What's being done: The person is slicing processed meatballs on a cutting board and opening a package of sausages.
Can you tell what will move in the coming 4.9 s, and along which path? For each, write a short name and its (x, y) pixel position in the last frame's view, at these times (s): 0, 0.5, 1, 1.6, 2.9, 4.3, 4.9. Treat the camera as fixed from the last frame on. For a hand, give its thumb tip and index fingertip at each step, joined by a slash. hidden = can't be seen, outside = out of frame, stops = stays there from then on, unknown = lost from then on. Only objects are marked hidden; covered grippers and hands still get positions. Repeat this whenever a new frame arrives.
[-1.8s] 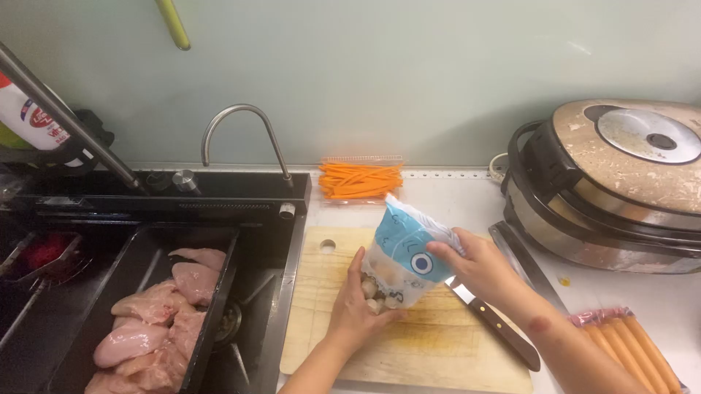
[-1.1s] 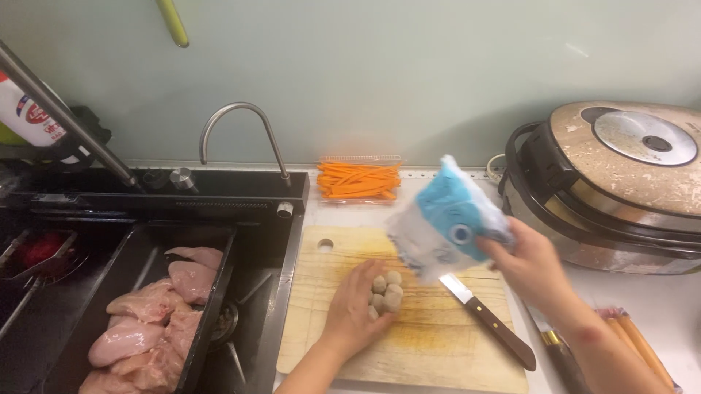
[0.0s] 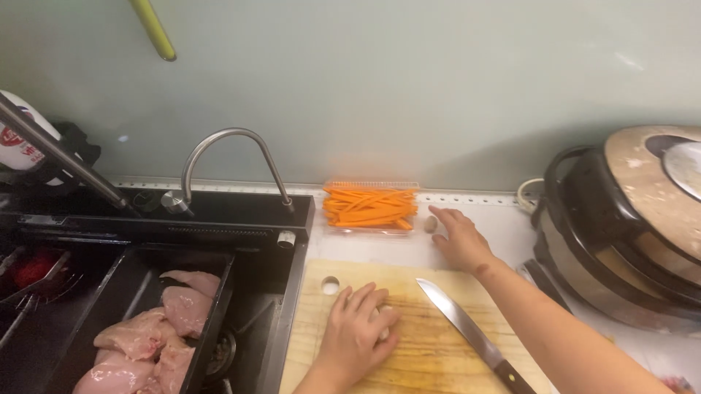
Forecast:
pointed knife with brown handle: (478, 340) (478, 340) (495, 334) (450, 353) (456, 360) (456, 369) (485, 362)
bunch of meatballs: (382, 325) (365, 327) (356, 325) stops
meatball: (430, 224) (426, 324) (443, 323) (427, 328) (426, 328) (421, 319) (446, 336)
left hand: (393, 335)/(393, 316) (414, 344)/(410, 311) (446, 334)/(439, 320) (430, 325)/(427, 328) (425, 323)/(417, 328) (412, 313)/(406, 316) (444, 331)/(434, 327)
right hand: (437, 238)/(432, 210) (435, 350)/(431, 311) (508, 373)/(514, 365) outside/(480, 388) outside outside outside

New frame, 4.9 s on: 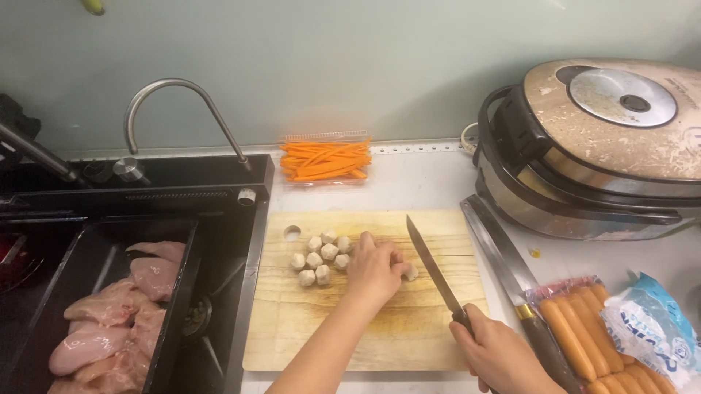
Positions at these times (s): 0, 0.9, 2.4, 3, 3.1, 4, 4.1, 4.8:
pointed knife with brown handle: (445, 290) (431, 293) (428, 278) (435, 287) (432, 287) (420, 288) (423, 295) (414, 296)
meatball: (407, 270) (406, 266) (434, 256) stops
meatball: hidden hidden (351, 235) (400, 256) (401, 257) (399, 257) (399, 258) (388, 268)
left hand: (406, 267)/(398, 265) (410, 269)/(402, 268) (360, 242)/(361, 230) (403, 263)/(396, 257) (404, 260)/(396, 257) (403, 259)/(394, 257) (400, 259)/(391, 255) (381, 259)/(382, 265)
right hand: (454, 324)/(464, 337) (442, 326)/(458, 328) (437, 310)/(445, 321) (443, 322)/(453, 333) (441, 324)/(452, 333) (424, 308)/(429, 320) (428, 320)/(437, 329) (421, 326)/(433, 339)

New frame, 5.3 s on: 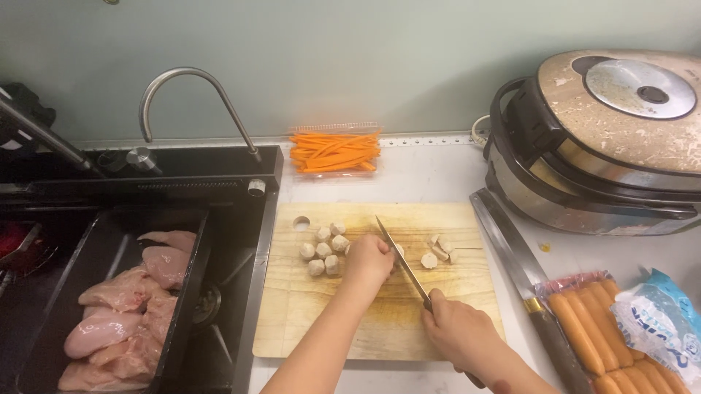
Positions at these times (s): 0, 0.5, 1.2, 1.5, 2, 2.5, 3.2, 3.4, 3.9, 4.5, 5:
pointed knife with brown handle: (417, 286) (461, 281) (453, 294) (448, 288) (478, 302) (455, 282) (453, 279) (436, 281) (423, 281) (442, 293) (426, 287)
meatball: (395, 254) (412, 257) (434, 261) (434, 259) (429, 252) (440, 251) stops
meatball: hidden hidden hidden hidden hidden (373, 227) (404, 249) (403, 249) (397, 249) stops
left hand: (392, 254)/(391, 262) (408, 252)/(405, 244) (430, 264)/(419, 263) (429, 264)/(419, 259) (422, 258)/(412, 243) (382, 241)/(390, 224) (407, 249)/(398, 249) (404, 248)/(395, 250) (401, 249)/(391, 255) (387, 246)/(389, 243) (393, 250)/(391, 249)
right hand: (426, 308)/(437, 319) (468, 320)/(475, 335) (461, 325)/(473, 337) (454, 313)/(462, 327) (493, 345)/(505, 352) (465, 318)/(475, 332) (457, 311)/(467, 326) (440, 310)/(450, 327) (430, 307)/(445, 310) (455, 327)/(465, 331) (437, 316)/(447, 331)

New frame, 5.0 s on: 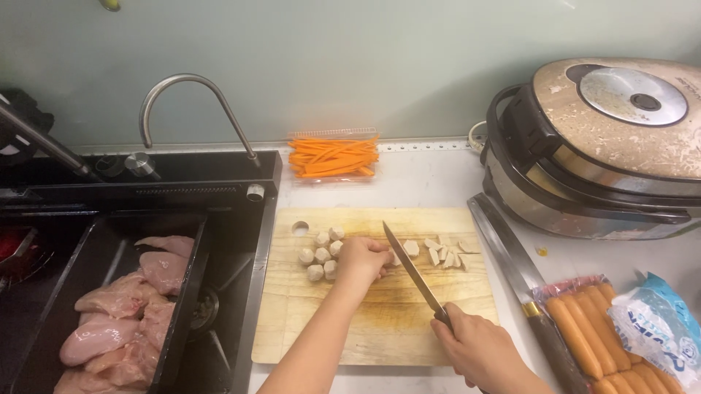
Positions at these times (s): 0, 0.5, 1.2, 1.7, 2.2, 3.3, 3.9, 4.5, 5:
pointed knife with brown handle: (425, 291) (419, 291) (446, 289) (444, 288) (442, 291) (443, 299) (435, 307) (445, 284) (432, 285)
meatball: (394, 257) (395, 255) (411, 250) (418, 248) (416, 250) (426, 257) (435, 253) (428, 254) (428, 254)
meatball: hidden hidden hidden hidden hidden hidden hidden (355, 224) (401, 255)
left hand: (391, 255)/(389, 253) (395, 258)/(390, 263) (404, 246)/(396, 246) (413, 249)/(402, 250) (414, 249)/(404, 252) (429, 252)/(422, 243) (444, 252)/(431, 241) (363, 228)/(362, 218) (402, 256)/(394, 258)
right hand: (436, 321)/(446, 336) (429, 313)/(443, 323) (453, 319)/(463, 338) (449, 313)/(461, 330) (451, 322)/(462, 337) (458, 333)/(473, 327) (452, 336)/(466, 330) (453, 315)/(462, 333) (441, 317)/(448, 332)

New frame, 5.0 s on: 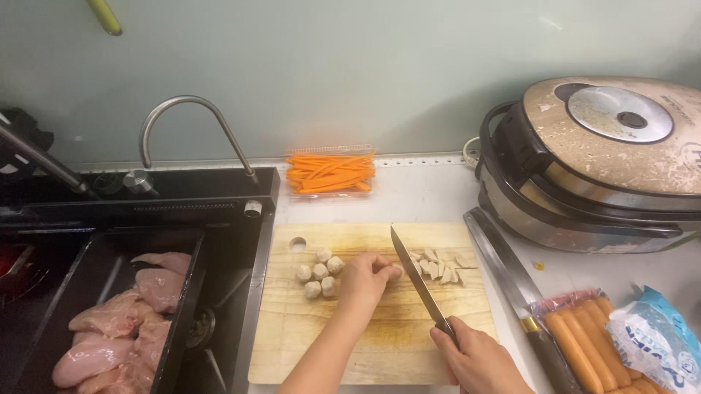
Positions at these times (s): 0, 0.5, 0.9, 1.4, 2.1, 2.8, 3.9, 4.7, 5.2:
pointed knife with brown handle: (427, 299) (422, 302) (415, 298) (431, 312) (409, 303) (416, 314) (417, 317) (445, 300) (427, 309)
meatball: (395, 269) (393, 269) (392, 268) (384, 268) (380, 266) (382, 270) (382, 270) (407, 273) (398, 272)
left hand: (397, 269)/(389, 272) (395, 268)/(386, 274) (393, 267)/(384, 274) (375, 264)/(376, 263) (381, 265)/(374, 267) (382, 269)/(374, 271) (379, 272)/(374, 274) (404, 273)/(392, 272) (397, 270)/(387, 275)
right hand: (436, 332)/(443, 347) (434, 335)/(446, 342) (419, 321)/(434, 334) (442, 344)/(456, 356) (418, 332)/(430, 345) (429, 343)/(442, 355) (430, 347)/(447, 350) (453, 333)/(458, 352) (439, 342)/(454, 350)

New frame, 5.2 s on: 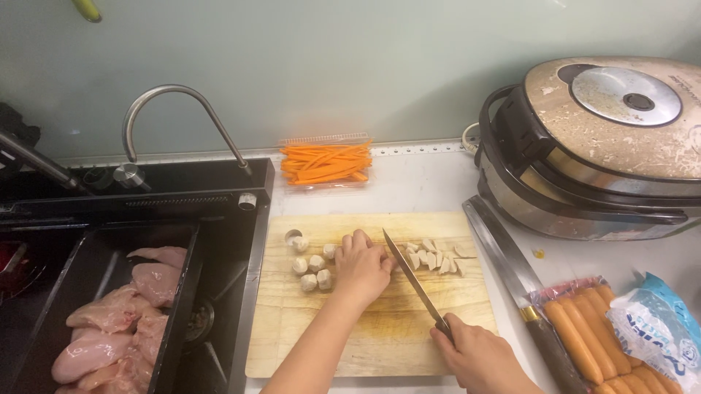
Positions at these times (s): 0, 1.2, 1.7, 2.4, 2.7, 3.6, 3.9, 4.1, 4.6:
pointed knife with brown handle: (425, 299) (427, 304) (434, 291) (411, 297) (407, 289) (411, 296) (409, 298) (406, 298) (413, 307)
meatball: (394, 263) (410, 258) hidden hidden hidden hidden hidden hidden hidden
meatball: (330, 251) hidden (388, 261) (385, 264) (385, 259) stops
left hand: (394, 261)/(384, 266) (348, 251)/(352, 234) (393, 271)/(385, 260) (387, 266)/(381, 268) (386, 265)/(376, 267) (380, 259)/(373, 261) (381, 265)/(373, 263) (383, 265)/(373, 264) (376, 258)/(369, 258)
right hand: (437, 332)/(452, 339) (444, 339)/(456, 351) (444, 325)/(454, 343) (417, 323)/(431, 334) (410, 311)/(423, 327) (415, 323)/(427, 343) (417, 326)/(428, 343) (416, 328)/(431, 343) (427, 336)/(442, 350)

